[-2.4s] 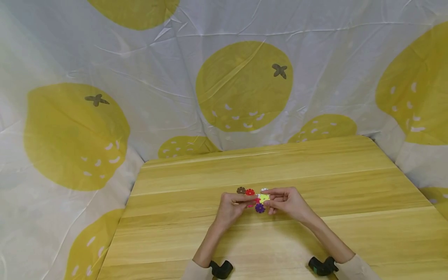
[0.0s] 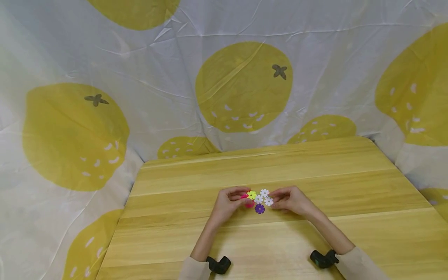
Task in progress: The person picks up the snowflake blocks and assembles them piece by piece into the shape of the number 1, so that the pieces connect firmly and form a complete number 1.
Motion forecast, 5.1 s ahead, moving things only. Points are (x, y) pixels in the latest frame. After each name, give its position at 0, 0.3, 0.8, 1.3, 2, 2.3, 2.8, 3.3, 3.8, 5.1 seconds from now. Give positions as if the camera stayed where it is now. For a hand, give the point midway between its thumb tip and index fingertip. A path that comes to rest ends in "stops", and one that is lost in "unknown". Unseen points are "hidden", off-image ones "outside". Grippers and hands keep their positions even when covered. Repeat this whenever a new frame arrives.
yellow snowflake block: (252, 194) (253, 195) (259, 201) (257, 198) (255, 199) (256, 200) (256, 200) (256, 202) (257, 204) (250, 199)
white snowflake block: (269, 201) (269, 202) (269, 206) (272, 204) (265, 196) (264, 199) (263, 199) (263, 200) (264, 201) (259, 197)
left hand: (246, 196) (246, 197) (252, 201) (251, 198) (250, 200) (251, 201) (250, 200) (251, 202) (253, 205) (256, 199)

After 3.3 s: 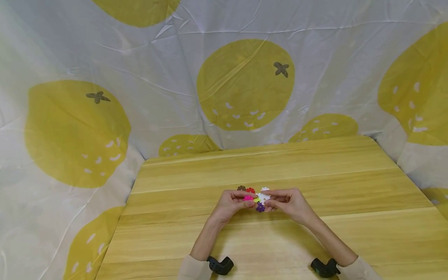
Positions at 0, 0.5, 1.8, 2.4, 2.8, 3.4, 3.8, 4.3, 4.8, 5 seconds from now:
pink snowflake block: (249, 198) (250, 201) (244, 200) (238, 200) stops
yellow snowflake block: (256, 200) (258, 202) (251, 197) (245, 197) (243, 199) (242, 202) (242, 203) (244, 203) stops
white snowflake block: (264, 198) (264, 199) (260, 196) (252, 196) (250, 199) (250, 202) (250, 203) (252, 203) stops
right hand: (261, 198) (261, 201) (260, 196) (263, 205) (258, 208) (257, 211) (261, 213) (259, 203) stops

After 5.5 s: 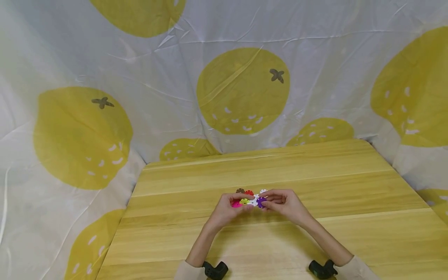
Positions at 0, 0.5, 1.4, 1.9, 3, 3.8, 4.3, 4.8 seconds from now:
yellow snowflake block: (244, 201) (244, 202) (242, 202) (243, 205) (233, 204) (233, 204) (233, 201) (237, 199)
white snowflake block: (252, 202) (252, 202) (251, 203) (250, 204) (239, 203) (238, 202) (239, 200) (244, 198)
purple snowflake block: (261, 202) (260, 203) (258, 204) (257, 204) (247, 202) (246, 201) (246, 199) (251, 198)
right hand: (257, 202) (257, 202) (256, 203) (255, 203) (265, 192) (262, 197) (263, 194) (256, 197)

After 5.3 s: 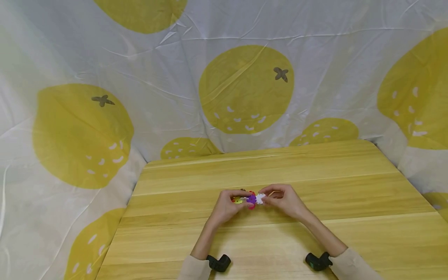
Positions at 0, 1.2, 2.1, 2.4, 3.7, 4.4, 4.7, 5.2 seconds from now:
white snowflake block: (244, 200) (245, 202) (246, 197) (244, 199) (234, 200) stops
purple snowflake block: (251, 200) (253, 202) (253, 198) (250, 197) (241, 198) (242, 198) stops
white snowflake block: (260, 198) (259, 200) (261, 197) (257, 197) (248, 197) (250, 198) stops

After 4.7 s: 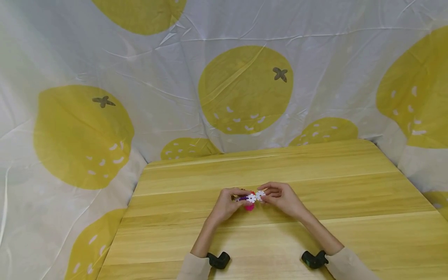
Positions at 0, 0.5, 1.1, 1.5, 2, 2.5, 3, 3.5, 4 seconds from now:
purple snowflake block: (243, 198) (244, 198) (246, 196) (245, 195) (242, 194) (237, 195) (228, 196) (223, 198) (226, 199)
white snowflake block: (251, 198) (253, 198) (254, 198) (254, 197) (249, 194) (244, 194) (234, 195) stops
white snowflake block: (260, 195) (260, 196) (261, 196) (260, 197) (256, 194) (251, 194) (241, 195) (237, 196) (239, 198)
left hand: (247, 199) (249, 200) (250, 199) (250, 198) (247, 196) (248, 195) (238, 196) (233, 198) (236, 200)
right hand: (256, 195) (255, 195) (256, 195) (256, 195) (253, 193) (249, 192) (251, 199) (245, 206) (248, 208)

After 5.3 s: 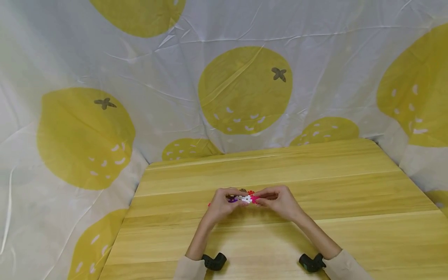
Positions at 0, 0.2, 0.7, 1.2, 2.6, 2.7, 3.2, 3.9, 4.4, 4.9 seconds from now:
pink snowflake block: (209, 205) (211, 206) (212, 205) hidden (200, 210) (200, 211) (201, 212) (202, 211) stops
white snowflake block: (239, 198) (240, 200) (243, 200) (240, 200) (226, 200) (226, 200) (228, 201) (229, 200) stops
white snowflake block: (247, 199) (248, 201) (250, 200) (248, 200) (232, 197) (232, 198) (234, 200) (234, 199) (238, 199) (238, 199)
pink snowflake block: (254, 199) (255, 200) (257, 200) (255, 199) (238, 196) (239, 197) (241, 199) (242, 198) (245, 199) (246, 199)

